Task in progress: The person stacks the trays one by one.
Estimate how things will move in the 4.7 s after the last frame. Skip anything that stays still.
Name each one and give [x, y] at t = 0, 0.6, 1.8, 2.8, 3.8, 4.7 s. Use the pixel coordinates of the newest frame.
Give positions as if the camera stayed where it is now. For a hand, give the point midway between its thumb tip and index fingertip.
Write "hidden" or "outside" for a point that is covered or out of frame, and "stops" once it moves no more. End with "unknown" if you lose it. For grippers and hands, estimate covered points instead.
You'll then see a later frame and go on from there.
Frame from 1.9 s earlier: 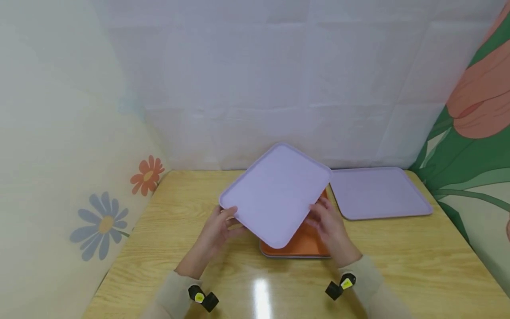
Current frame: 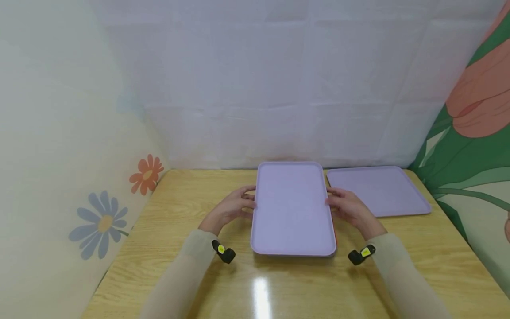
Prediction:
right hand: [308, 194] [308, 193] [310, 196] [311, 198] [361, 186] [400, 188]

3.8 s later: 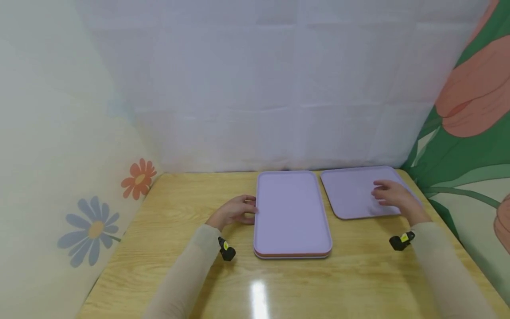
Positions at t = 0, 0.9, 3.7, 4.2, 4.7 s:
left hand: [241, 204] [240, 205] [241, 205] [240, 201] [236, 193]
right hand: [355, 187] [393, 188] unknown

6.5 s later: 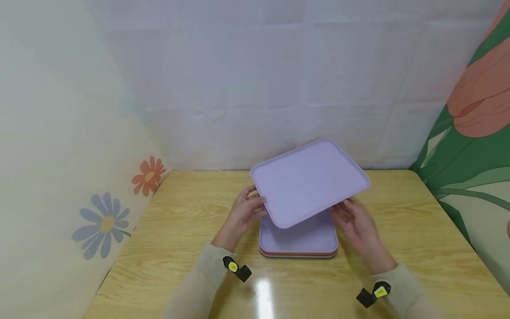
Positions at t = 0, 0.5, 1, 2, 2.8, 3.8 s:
lavender plastic tray: [308, 182] [307, 183] [306, 186] [300, 207] stops
right hand: [325, 197] [316, 198] [319, 195] [314, 192] stops

